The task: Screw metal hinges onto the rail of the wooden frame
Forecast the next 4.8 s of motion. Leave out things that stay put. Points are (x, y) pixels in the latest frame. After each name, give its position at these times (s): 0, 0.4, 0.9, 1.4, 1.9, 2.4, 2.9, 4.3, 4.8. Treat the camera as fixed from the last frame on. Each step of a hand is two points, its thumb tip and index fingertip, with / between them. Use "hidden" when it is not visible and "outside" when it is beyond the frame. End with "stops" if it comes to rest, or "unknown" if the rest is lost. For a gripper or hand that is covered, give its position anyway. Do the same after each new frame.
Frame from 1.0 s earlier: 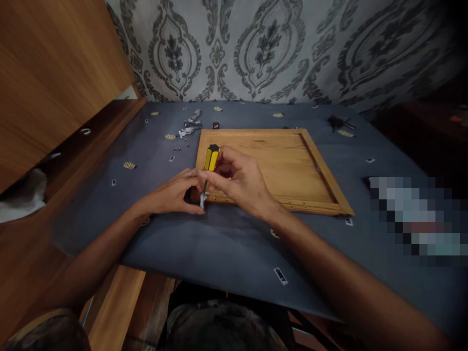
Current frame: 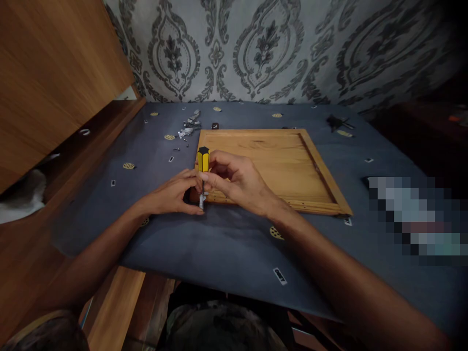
yellow and black screwdriver: (203, 167) (206, 167) (207, 169) (207, 169) (214, 162) (211, 165) (204, 168) (214, 163) (212, 164)
right hand: (193, 178)/(202, 177) (190, 177)/(211, 174) (190, 178)/(210, 174) (189, 176)/(211, 178) (199, 163)/(218, 167) (195, 168)/(213, 172) (193, 178)/(203, 178) (195, 166)/(219, 170) (195, 167)/(218, 170)

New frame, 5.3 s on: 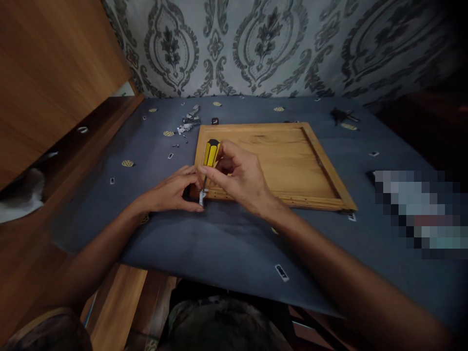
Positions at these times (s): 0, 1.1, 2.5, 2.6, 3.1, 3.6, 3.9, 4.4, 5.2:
right hand: (191, 168)/(212, 167) (197, 157)/(217, 161) (192, 177)/(207, 178) (192, 174)/(207, 175) (191, 174)/(208, 175) (190, 180)/(212, 177) (190, 180)/(204, 173) (190, 176)/(212, 174) (194, 164)/(217, 170)

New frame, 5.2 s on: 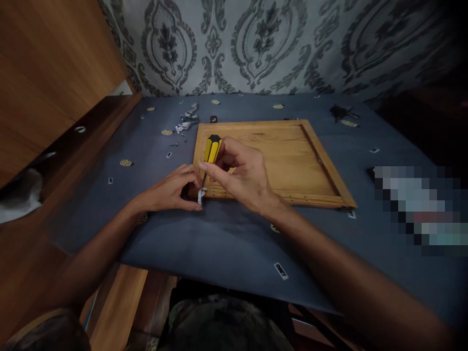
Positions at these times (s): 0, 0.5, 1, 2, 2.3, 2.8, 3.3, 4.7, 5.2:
yellow and black screwdriver: (210, 158) (209, 160) (207, 162) (223, 147) (212, 158) (210, 160) (210, 161) (212, 158) (213, 158)
right hand: (192, 162)/(215, 168) (191, 163)/(213, 170) (188, 168)/(215, 172) (201, 148)/(216, 159) (193, 159)/(209, 168) (190, 163)/(213, 172) (191, 168)/(209, 172) (194, 160)/(214, 168) (195, 159)/(212, 168)

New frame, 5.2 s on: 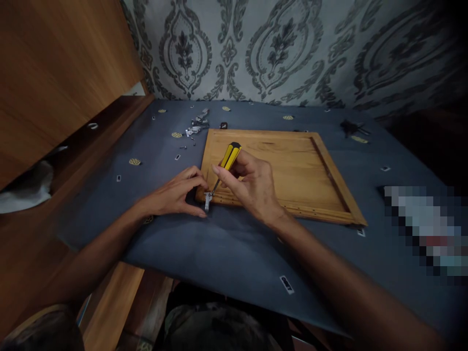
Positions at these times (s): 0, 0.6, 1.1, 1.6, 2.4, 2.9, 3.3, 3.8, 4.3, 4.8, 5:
yellow and black screwdriver: (226, 165) (226, 164) (227, 163) (225, 166) (223, 169) (243, 152) (236, 159) (211, 145) stops
right hand: (208, 165)/(224, 174) (209, 164)/(223, 173) (211, 164)/(224, 173) (209, 165)/(222, 176) (206, 170)/(226, 179) (222, 146)/(234, 157) (229, 151)/(235, 160) (224, 160)/(228, 166) (185, 147)/(181, 148) (179, 145)/(178, 146) (187, 142)/(180, 139)

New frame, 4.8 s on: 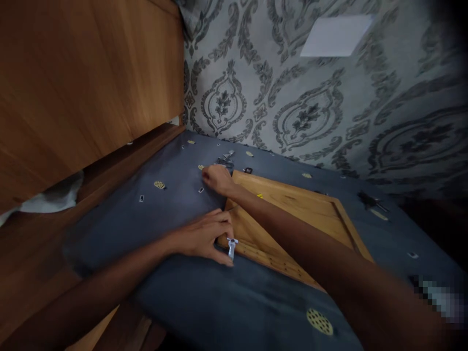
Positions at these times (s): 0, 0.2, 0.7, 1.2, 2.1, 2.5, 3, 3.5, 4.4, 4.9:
small metal screw: hidden (211, 171) (240, 239) (234, 239) stops
right hand: (203, 176)/(201, 177) (216, 178)/(208, 173) (244, 233)/(243, 231) (235, 242)/(232, 244) (234, 245)/(224, 244) (236, 245)/(227, 244) (235, 246)/(229, 247) (236, 248)/(229, 243) (235, 247)/(229, 243) (235, 245)/(230, 247)

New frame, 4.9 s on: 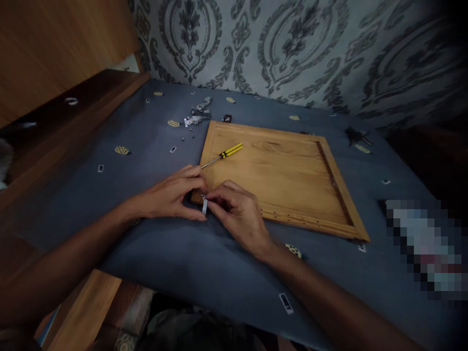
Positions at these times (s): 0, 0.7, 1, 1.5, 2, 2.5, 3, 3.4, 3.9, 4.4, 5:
yellow and black screwdriver: (223, 155) (223, 155) (223, 155) (223, 155) (223, 155) (223, 155) (222, 153) (294, 142) (260, 166) (249, 172) (248, 172)
right hand: (209, 200)/(203, 203) (210, 201)/(203, 203) (208, 200)/(204, 203) (210, 201)/(201, 202) (208, 202)/(201, 198) (237, 169)/(227, 168) (235, 159)/(232, 156) (289, 120)/(305, 143) (256, 148)/(252, 159) (243, 156)/(249, 173) (244, 155)/(246, 172)

